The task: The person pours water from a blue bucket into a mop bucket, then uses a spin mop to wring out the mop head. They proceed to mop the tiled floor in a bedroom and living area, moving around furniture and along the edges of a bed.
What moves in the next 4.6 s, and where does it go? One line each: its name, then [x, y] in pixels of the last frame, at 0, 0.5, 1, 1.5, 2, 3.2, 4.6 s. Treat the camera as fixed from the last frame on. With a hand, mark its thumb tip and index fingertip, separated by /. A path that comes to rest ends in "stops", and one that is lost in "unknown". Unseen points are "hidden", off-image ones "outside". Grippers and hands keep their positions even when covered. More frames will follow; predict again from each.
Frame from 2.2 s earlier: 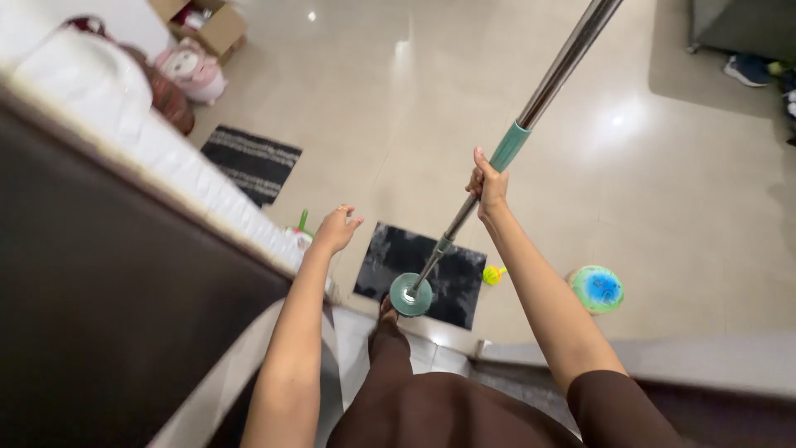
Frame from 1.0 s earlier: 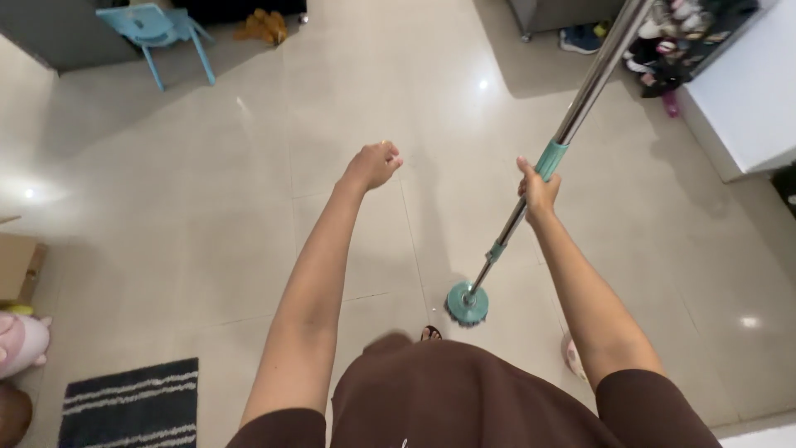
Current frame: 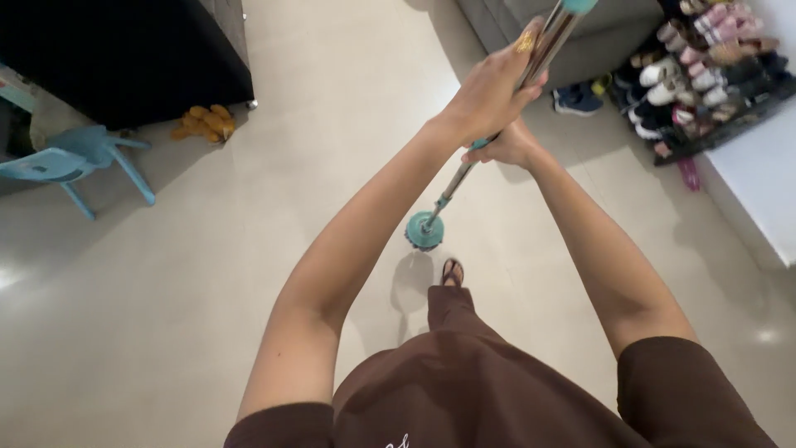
spin mop with steel and teal handle: [483, 142] outside outside outside outside outside outside
left hand: [535, 89]/[540, 13] outside outside outside outside outside outside
right hand: [464, 161]/[467, 129] outside outside outside outside outside outside

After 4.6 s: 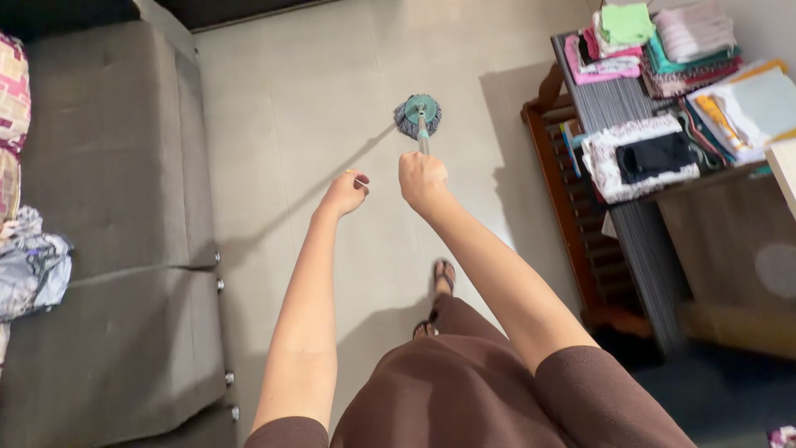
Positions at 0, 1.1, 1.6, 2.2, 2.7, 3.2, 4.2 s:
spin mop with steel and teal handle: [423, 134] outside outside outside outside outside outside
left hand: [363, 191]/[364, 182] outside outside outside outside outside outside
right hand: [417, 182]/[418, 170] outside outside outside outside outside outside

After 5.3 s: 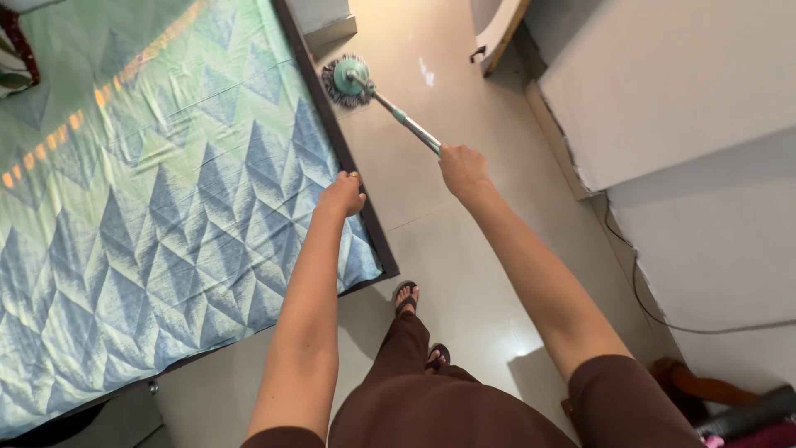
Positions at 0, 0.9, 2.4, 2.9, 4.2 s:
spin mop with steel and teal handle: [399, 115] [496, 255] [443, 41] [508, 167] outside
left hand: [363, 198]/[357, 183] [404, 230]/[403, 216] [392, 126]/[393, 122] [420, 177]/[419, 170] [398, 52]/[388, 44]
right hand: [440, 162]/[447, 158] [545, 317]/[549, 308] [476, 89]/[474, 89] [576, 214]/[573, 217] [464, 0]/outside

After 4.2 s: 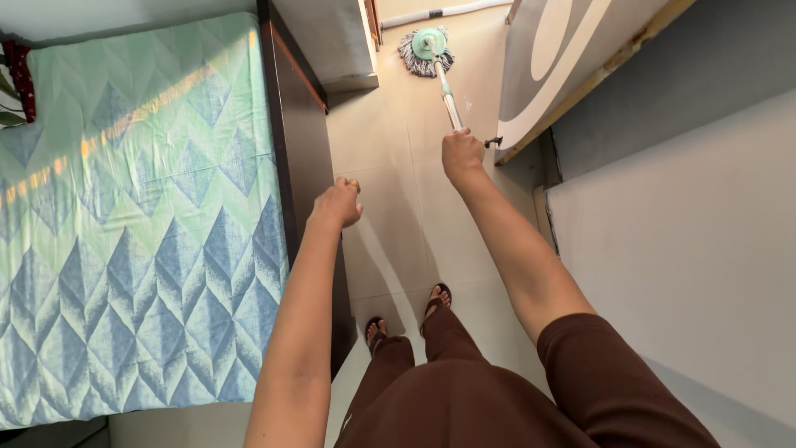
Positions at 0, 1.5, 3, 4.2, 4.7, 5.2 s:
spin mop with steel and teal handle: [446, 91] [445, 137] [439, 198] [451, 247] outside [419, 243]
left hand: [359, 206]/[353, 191] [327, 175]/[325, 156] [338, 214]/[341, 194] [348, 298]/[356, 283] [331, 353]/[337, 338] [340, 318]/[339, 295]
right hand: [455, 144]/[459, 139] [438, 200]/[446, 189] [427, 254]/[430, 250] [464, 315]/[464, 300] outside [438, 297]/[439, 293]

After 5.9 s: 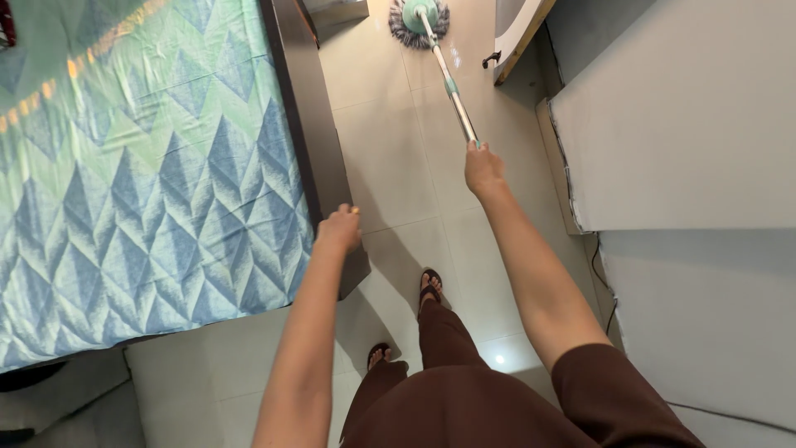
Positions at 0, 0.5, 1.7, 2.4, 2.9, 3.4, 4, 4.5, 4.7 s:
spin mop with steel and teal handle: [450, 87] [437, 266] outside [363, 258] [370, 331] outside [360, 442] [424, 240] [414, 277]
left hand: [358, 235]/[353, 217] [397, 321]/[399, 295] outside [320, 353]/[316, 318] [329, 392]/[326, 356] outside/[372, 434] [346, 404]/[351, 362] [288, 328]/[289, 293] [299, 347]/[305, 312]
right hand: [475, 158]/[474, 147] [475, 346]/[467, 319] outside [380, 322]/[387, 307] [402, 404]/[411, 392] outside outside [415, 302]/[420, 292] [405, 351]/[411, 336]

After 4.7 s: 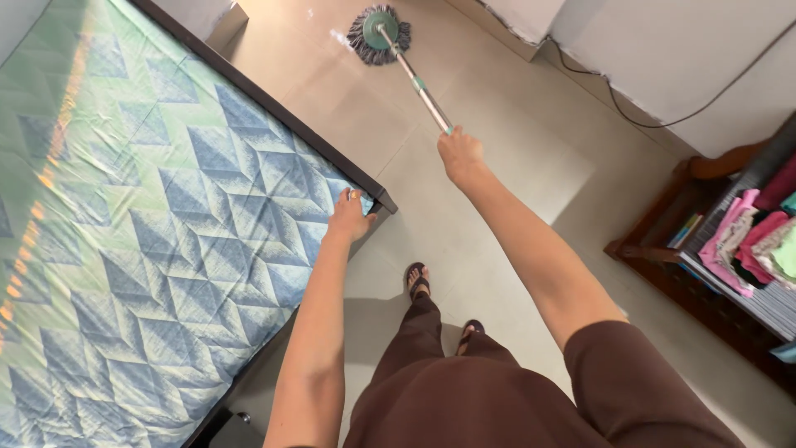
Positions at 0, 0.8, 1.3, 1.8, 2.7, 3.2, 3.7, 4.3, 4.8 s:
spin mop with steel and teal handle: [418, 85] [514, 318] [456, 123] [452, 55] outside [483, 328] [510, 155] [483, 309] outside
left hand: [373, 219]/[357, 192] [461, 261]/[454, 225] [415, 198]/[407, 168] [386, 185]/[381, 158] [434, 342]/[439, 303] [446, 305]/[457, 272] [395, 232]/[399, 202] [422, 306]/[436, 276] [423, 343]/[442, 312]
right hand: [455, 154]/[452, 142] [529, 417]/[526, 381] [457, 202]/[458, 179] [464, 128]/[467, 111] outside [472, 408]/[474, 396] [498, 219]/[502, 212] [494, 385]/[491, 385] outside

